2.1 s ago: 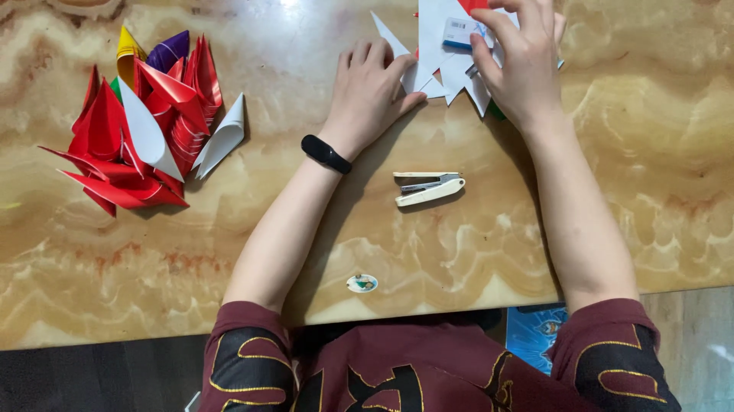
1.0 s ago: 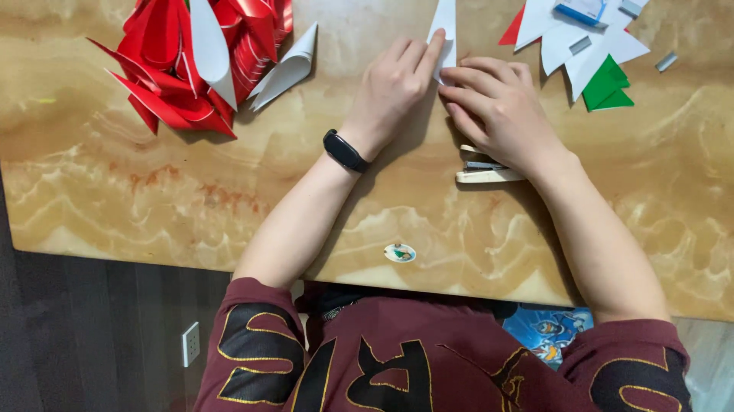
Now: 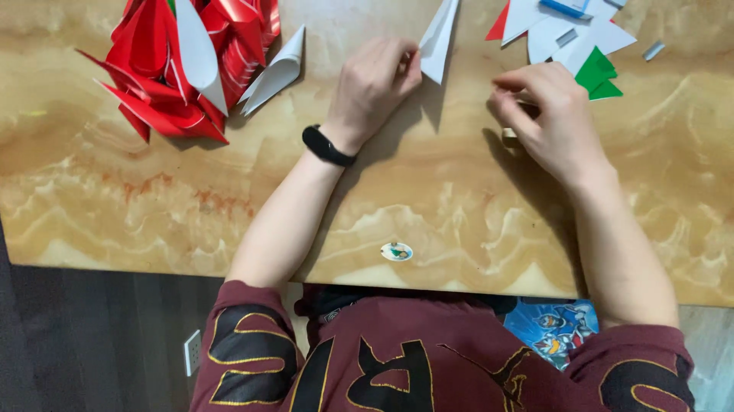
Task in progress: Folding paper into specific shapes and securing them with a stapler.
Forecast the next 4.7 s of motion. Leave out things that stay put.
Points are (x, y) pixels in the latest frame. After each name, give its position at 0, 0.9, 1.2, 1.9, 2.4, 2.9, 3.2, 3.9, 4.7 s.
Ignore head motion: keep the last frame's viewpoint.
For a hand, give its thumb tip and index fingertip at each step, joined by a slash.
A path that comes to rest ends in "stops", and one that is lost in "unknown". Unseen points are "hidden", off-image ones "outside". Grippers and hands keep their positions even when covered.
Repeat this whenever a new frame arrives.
white folded paper: (437, 44) (481, 79) (481, 84) (480, 82) (472, 81) (474, 95) (473, 96) (429, 112) (422, 129)
cream stapler: (514, 126) (530, 128) stops
left hand: (414, 56)/(413, 53) (445, 76)/(446, 71) (443, 79)/(441, 76) (441, 79)/(445, 69) (439, 76)/(440, 65) (448, 100)/(460, 87) (450, 99)/(456, 92) (423, 105)/(435, 89) (397, 154)/(406, 121)
right hand: (496, 98)/(499, 84) (459, 115)/(457, 120) (455, 120)/(452, 105) (527, 64)/(513, 49) (513, 82)/(511, 58) (511, 80)/(509, 72) (514, 81)/(511, 70) (459, 128)/(448, 100) (454, 148)/(454, 123)

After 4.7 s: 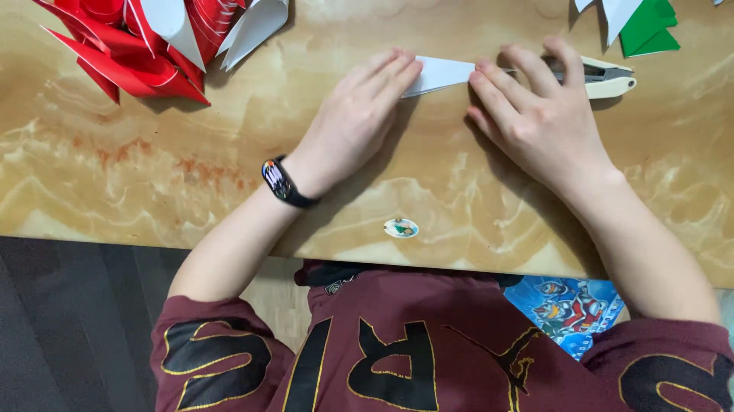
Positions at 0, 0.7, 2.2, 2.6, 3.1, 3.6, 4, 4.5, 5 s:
white folded paper: (436, 74) (446, 103) (443, 118) (445, 117) (442, 108) (438, 112) (449, 103) outside outside
left hand: (405, 106)/(417, 63) (434, 74)/(434, 32) (430, 94)/(434, 55) (446, 59)/(440, 55) (427, 62)/(429, 48) (430, 48)/(422, 49) (429, 57)/(434, 34) outside outside
right hand: (474, 98)/(477, 66) (448, 73)/(453, 70) (453, 104)/(443, 83) (456, 96)/(449, 78) (461, 112)/(456, 73) (445, 86)/(445, 57) (447, 66)/(447, 36) outside outside

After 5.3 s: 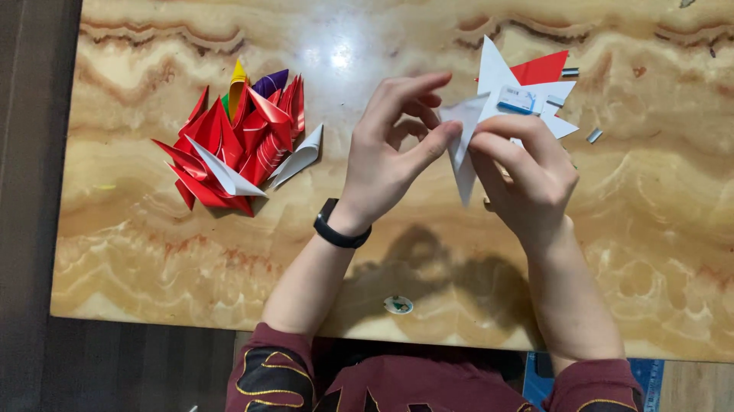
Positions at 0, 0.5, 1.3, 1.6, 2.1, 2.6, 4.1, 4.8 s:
white folded paper: (463, 137) (469, 131) (548, 127) (559, 137) (562, 145) (550, 150) (547, 113) (513, 109)
left hand: (455, 133)/(447, 80) (444, 122)/(438, 114) (481, 169)/(485, 153) (479, 178)/(480, 165) (481, 170)/(485, 165) (473, 169)/(476, 157) (464, 150)/(465, 133) (460, 136)/(466, 122)
right hand: (474, 141)/(476, 139) (515, 138)/(528, 128) (509, 185)/(507, 170) (515, 167)/(509, 173) (513, 174)/(505, 165) (466, 186)/(475, 166) (487, 146)/(488, 158) (466, 152)/(459, 153)

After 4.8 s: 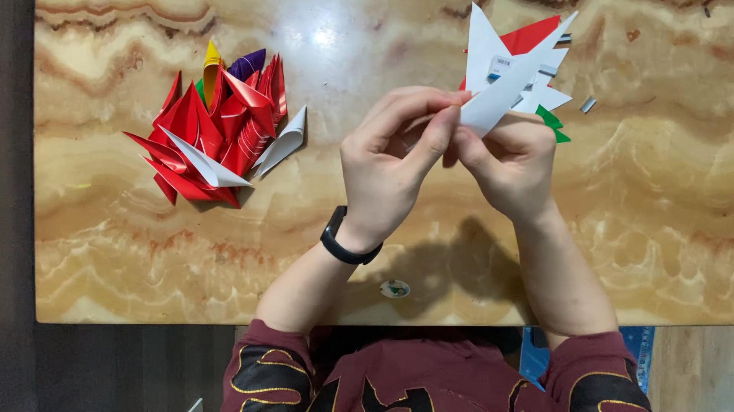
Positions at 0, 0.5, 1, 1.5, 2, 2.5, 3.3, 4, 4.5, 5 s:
white folded paper: (508, 86) (546, 87) (530, 84) (437, 51) (426, 50) (526, 93) (553, 127) (562, 89) (474, 67) (444, 66)
cream stapler: (497, 176) (497, 176) (497, 176) (497, 176) (488, 164) (508, 145) (509, 151) (513, 139) (518, 128) (428, 179)
left hand: (451, 120)/(456, 104) (462, 134)/(467, 113) (454, 117)/(451, 104) (390, 83)/(400, 65) (382, 83)/(395, 61) (446, 115)/(449, 100) (469, 145)/(473, 127) (486, 170)/(480, 100) (434, 106)/(435, 72) (404, 104)/(412, 80)
right hand: (458, 135)/(451, 137) (484, 127)/(474, 130) (473, 122)/(466, 107) (489, 162)/(488, 106) (481, 178)/(502, 162) (486, 178)/(509, 107) (479, 181)/(507, 131) (487, 169)/(507, 102) (511, 169)/(521, 97) (423, 175)/(419, 147)

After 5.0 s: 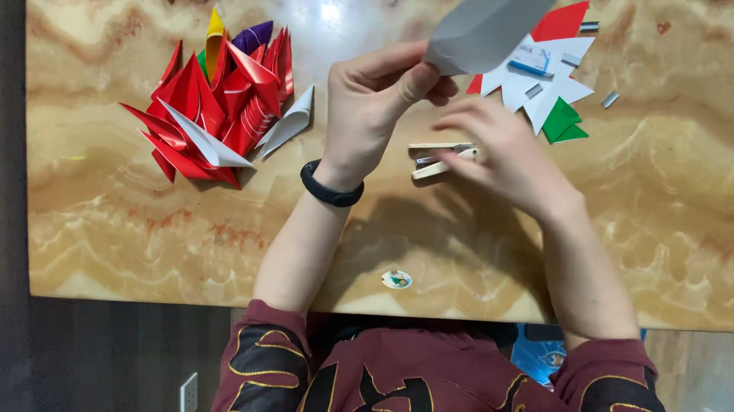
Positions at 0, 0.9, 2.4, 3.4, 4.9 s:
white folded paper: (484, 32) hidden (236, 120) stops
white folded paper: (495, 78) (495, 78) (510, 58) (505, 91) (460, 119)
blue and white staple box: (530, 61) (530, 61) (555, 63) hidden hidden
left hand: (431, 76)/(442, 49) (262, 100)/(249, 80) (495, 84)/(490, 71) (455, 95)/(469, 86) (430, 109)/(437, 102)
right hand: (440, 156)/(438, 126) (536, 119)/(533, 153) (553, 77)/(568, 48) (515, 95)/(514, 88) (514, 113)/(513, 74)

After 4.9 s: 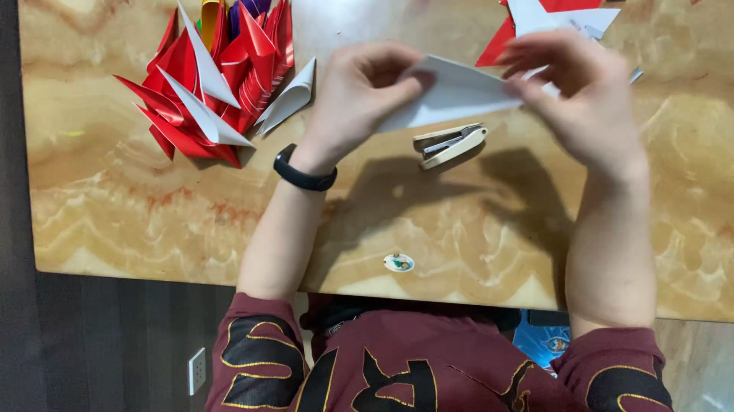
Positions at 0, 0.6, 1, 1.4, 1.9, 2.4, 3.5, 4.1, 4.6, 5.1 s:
white folded paper: (453, 94) (417, 112) (421, 113) (413, 108) (401, 124) (409, 135) (429, 145) (429, 155) (431, 161) (429, 161)
cream stapler: (451, 145) (451, 145) (463, 149) (490, 126) stops
left hand: (421, 83)/(429, 75) (401, 119)/(410, 99) (403, 127)/(406, 112) (404, 137)/(410, 112) (374, 123)/(388, 86) (384, 119)/(385, 100) (430, 150)/(421, 125) (431, 154)/(419, 116) (424, 150)/(421, 117) (425, 144)/(420, 115)
right hand: (512, 87)/(511, 44) (435, 106)/(431, 77) (478, 165)/(473, 136) (401, 165)/(410, 106) (429, 120)/(428, 113) (432, 128)/(437, 124) (446, 131)/(446, 118) (438, 146)/(435, 136) (439, 152)/(435, 144) (441, 150)/(432, 142)

